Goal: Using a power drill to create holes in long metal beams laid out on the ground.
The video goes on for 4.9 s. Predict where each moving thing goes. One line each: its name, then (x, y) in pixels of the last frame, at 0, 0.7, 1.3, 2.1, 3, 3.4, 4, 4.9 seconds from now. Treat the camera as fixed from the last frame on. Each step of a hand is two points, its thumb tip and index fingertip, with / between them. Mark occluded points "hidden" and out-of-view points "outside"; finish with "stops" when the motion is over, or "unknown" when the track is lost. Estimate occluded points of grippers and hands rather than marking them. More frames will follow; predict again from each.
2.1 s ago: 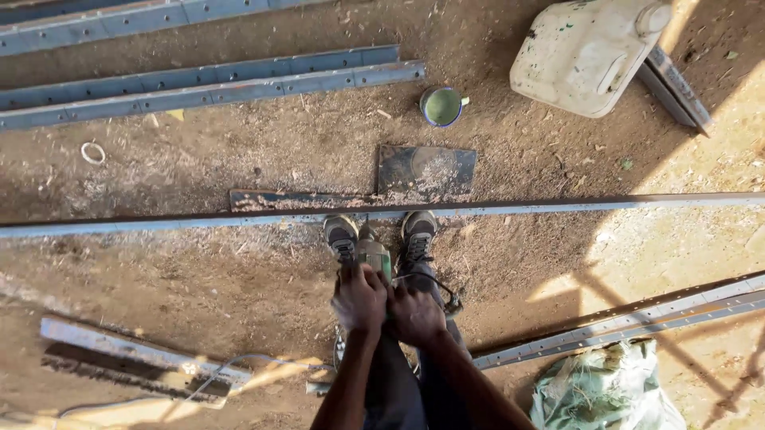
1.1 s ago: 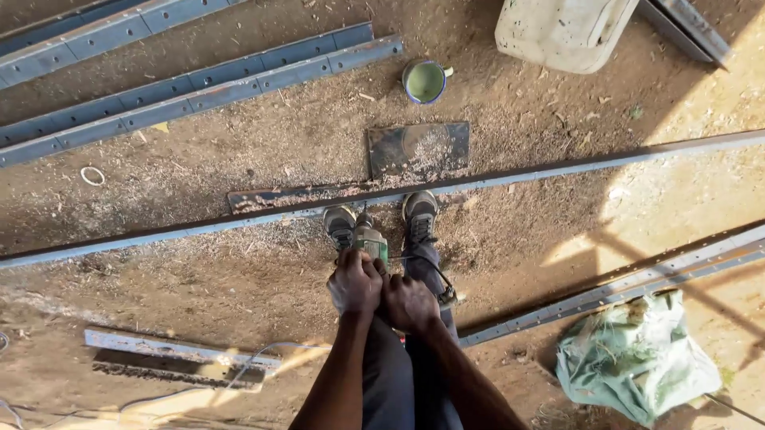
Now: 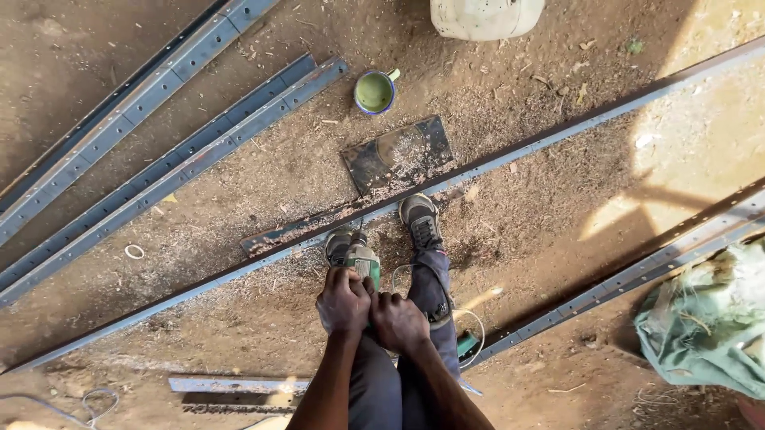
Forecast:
right hand: (366, 318)/(375, 301) (368, 313)/(374, 301) (364, 312)/(371, 303) (374, 313)/(372, 297) (382, 311)/(367, 285) (382, 317)/(360, 283) (381, 316)/(364, 279) (383, 312)/(365, 277)

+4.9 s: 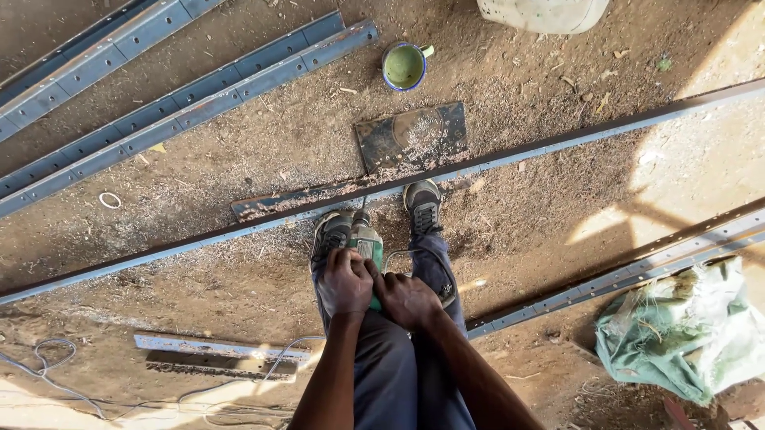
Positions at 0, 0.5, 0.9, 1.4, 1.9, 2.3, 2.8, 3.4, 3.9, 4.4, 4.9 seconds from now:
green and silver power drill: (367, 248) (369, 246) (370, 249) (369, 251) (371, 258) (376, 254) (371, 313) (411, 309) (434, 269) (437, 261) (443, 254)
left hand: (353, 262)/(359, 261) (355, 260)/(360, 261) (358, 260)/(361, 264) (373, 248)/(349, 257) (395, 243)/(365, 248) (395, 240)/(367, 245) (391, 285)/(368, 275) (422, 277)/(425, 267) (442, 246)/(437, 241) (443, 237)/(434, 235) (444, 244)/(420, 235)
right hand: (383, 300)/(369, 262) (383, 303)/(370, 259) (384, 307)/(374, 265) (381, 304)/(375, 276) (388, 300)/(374, 262) (394, 295)/(380, 265) (397, 360)/(378, 312) (443, 361)/(416, 312) (459, 309)/(448, 267) (467, 299)/(452, 254) (465, 299)/(458, 251)

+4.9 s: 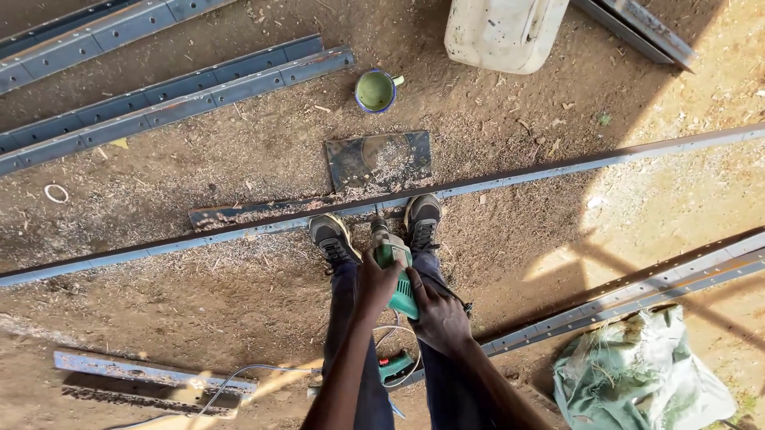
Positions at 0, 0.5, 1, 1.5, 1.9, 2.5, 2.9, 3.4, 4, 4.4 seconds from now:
green and silver power drill: (397, 270) (398, 250) (394, 246) (385, 250) (385, 243) stops
left hand: (398, 259)/(376, 250) (409, 270)/(408, 263) (388, 267)/(391, 263) (387, 268)/(385, 261) (379, 265)/(383, 263) (387, 265)/(389, 261) stops
right hand: (415, 318)/(411, 267) (417, 310)/(412, 274) (400, 306)/(400, 256) (394, 301)/(393, 294) (397, 297)/(400, 289) (404, 297)/(404, 279) (405, 302)/(408, 284) (409, 302)/(406, 279) (408, 297)/(405, 282) (404, 308)/(409, 289)

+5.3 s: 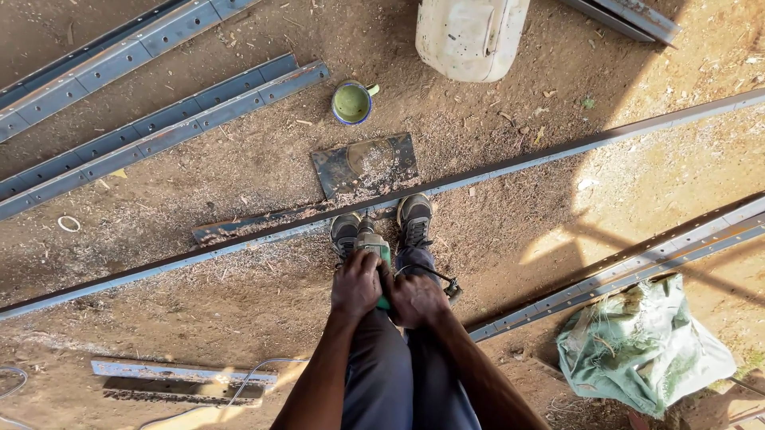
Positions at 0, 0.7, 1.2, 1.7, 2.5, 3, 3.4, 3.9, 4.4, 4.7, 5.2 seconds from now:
green and silver power drill: (375, 252) (374, 251) (376, 249) (377, 249) (376, 249) (369, 263) (376, 260) (380, 265) (382, 295) (394, 286) (395, 276)
left hand: (373, 268)/(376, 266) (374, 266)/(377, 265) (373, 264)/(377, 263) (369, 266)/(375, 264) (369, 266)/(374, 263) (392, 240)/(353, 249) (400, 242)/(368, 250) (400, 244)/(368, 249) (396, 269)/(379, 268) (396, 257)/(402, 264) (400, 247)/(400, 252)
right hand: (391, 310)/(394, 292) (392, 307)/(394, 289) (392, 305)/(399, 294) (389, 308)/(394, 295) (390, 307)/(395, 292) (390, 296)/(385, 256) (393, 294)/(387, 254) (396, 294)/(389, 264) (393, 335)/(400, 281) (411, 327)/(409, 277) (408, 315)/(413, 267)

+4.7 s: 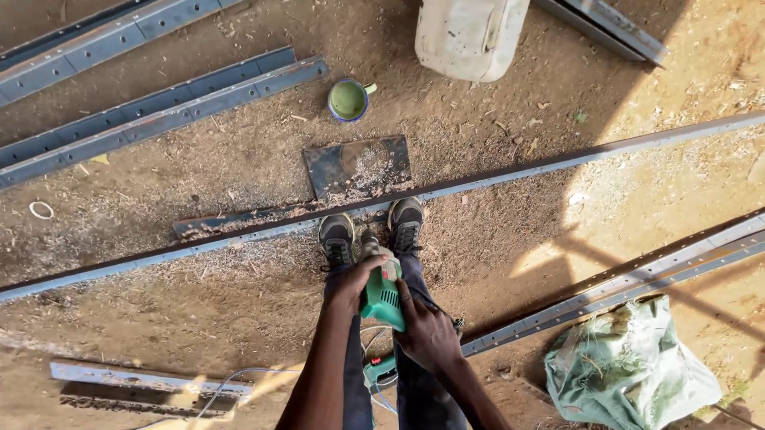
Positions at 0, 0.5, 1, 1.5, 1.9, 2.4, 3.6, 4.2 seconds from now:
green and silver power drill: (382, 288) (384, 278) (390, 270) (378, 277) (378, 275) (380, 276) (383, 270) (381, 266)
left hand: (387, 258)/(392, 266) (390, 249)/(390, 255) (394, 245)/(386, 251) (384, 249)/(382, 257) (384, 250)/(380, 255) (383, 250)/(379, 253) (371, 272)/(372, 264) (368, 272)/(371, 263)
right hand: (398, 331)/(399, 278) (395, 319)/(403, 268) (405, 310)/(408, 263) (396, 318)/(396, 270) (390, 317)/(399, 267) (390, 316)/(399, 268) (395, 317)/(395, 271) (383, 320)/(392, 273)

